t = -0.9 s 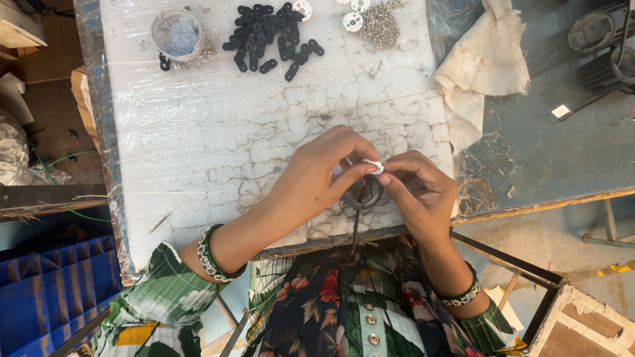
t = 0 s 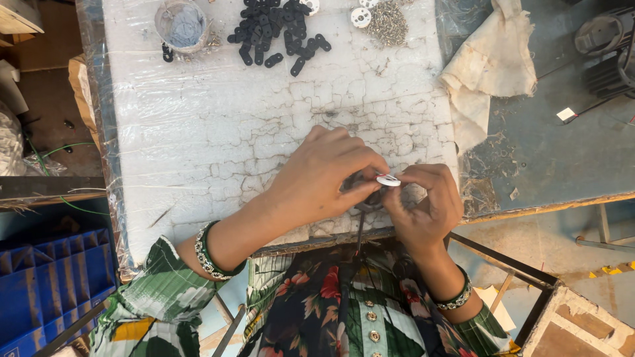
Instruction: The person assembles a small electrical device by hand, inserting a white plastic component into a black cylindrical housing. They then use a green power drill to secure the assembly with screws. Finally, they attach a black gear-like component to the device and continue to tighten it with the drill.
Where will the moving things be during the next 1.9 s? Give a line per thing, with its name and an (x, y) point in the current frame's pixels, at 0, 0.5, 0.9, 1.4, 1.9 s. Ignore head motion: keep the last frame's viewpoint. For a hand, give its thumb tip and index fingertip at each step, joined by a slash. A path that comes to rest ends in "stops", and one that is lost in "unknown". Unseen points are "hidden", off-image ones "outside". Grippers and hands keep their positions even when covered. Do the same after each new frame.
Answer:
white round plastic disc: (388, 180) (385, 193) stops
left hand: (376, 191)/(381, 175) (376, 195)/(379, 182) (360, 191)/(372, 187) (361, 196)/(368, 194) (364, 196)/(378, 187)
right hand: (391, 175)/(405, 170) (384, 192)/(399, 185) (383, 199)/(395, 191) (387, 196)/(394, 191) (392, 192)/(392, 191)

